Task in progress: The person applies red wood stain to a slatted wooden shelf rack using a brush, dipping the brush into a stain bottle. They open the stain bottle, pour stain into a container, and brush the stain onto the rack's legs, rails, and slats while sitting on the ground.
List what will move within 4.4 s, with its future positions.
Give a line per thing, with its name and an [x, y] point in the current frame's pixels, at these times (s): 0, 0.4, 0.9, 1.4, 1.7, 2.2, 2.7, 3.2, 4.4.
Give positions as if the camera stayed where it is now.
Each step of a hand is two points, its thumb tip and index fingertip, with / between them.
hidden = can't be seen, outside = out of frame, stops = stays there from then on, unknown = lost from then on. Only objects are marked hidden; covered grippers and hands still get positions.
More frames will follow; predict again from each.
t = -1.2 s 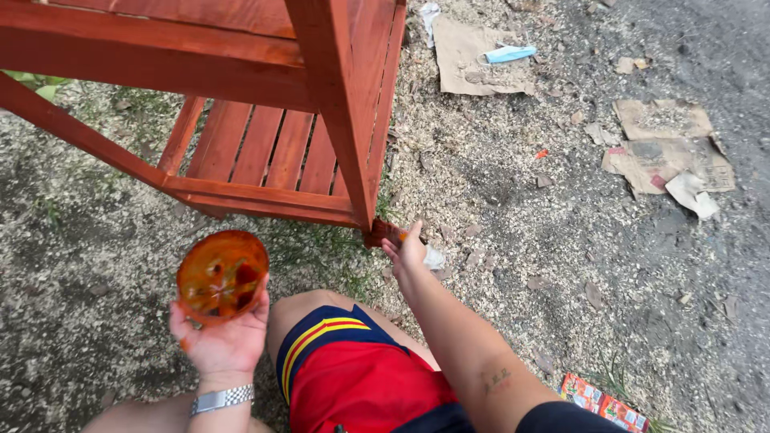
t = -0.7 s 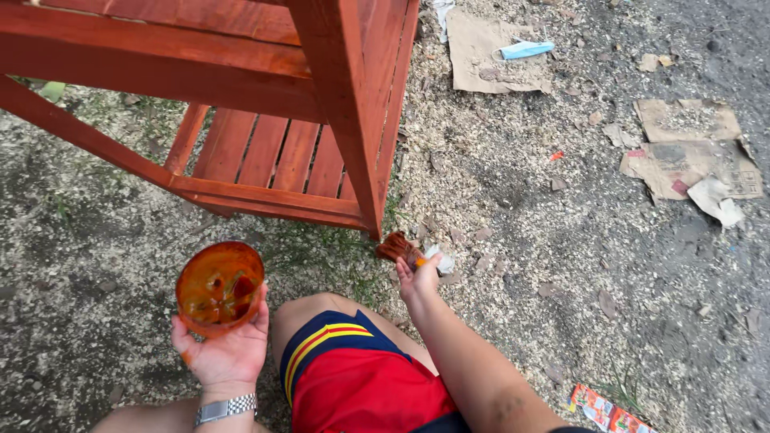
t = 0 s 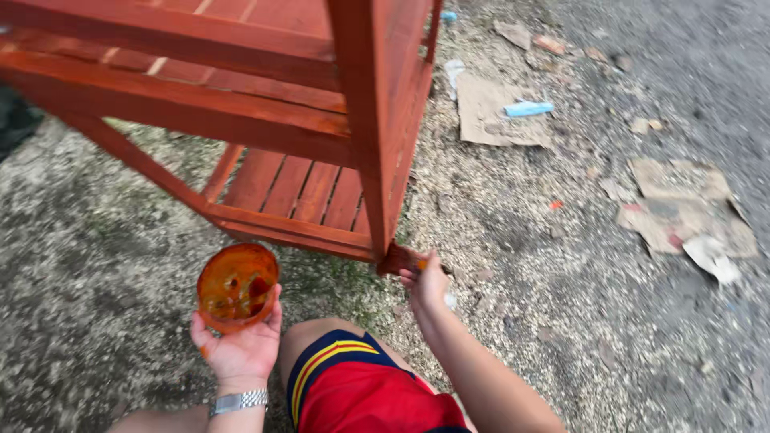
round orange-stained plastic container: [238, 286] [217, 296] [233, 265] [266, 255] [201, 229] [23, 215] outside hidden hidden
paintbrush with orange and black handle: [411, 261] [409, 258] [405, 248] [339, 249] [204, 211] outside hidden hidden hidden
left hand: [195, 314]/[234, 277] [172, 327]/[210, 291] [183, 291]/[221, 254] [217, 268]/[260, 243] [128, 248]/[189, 211] outside/[7, 204] unknown
right hand: [438, 249]/[420, 254] [446, 252]/[420, 248] [449, 238]/[420, 236] [365, 234]/[353, 236] [214, 196]/[220, 201] outside unknown

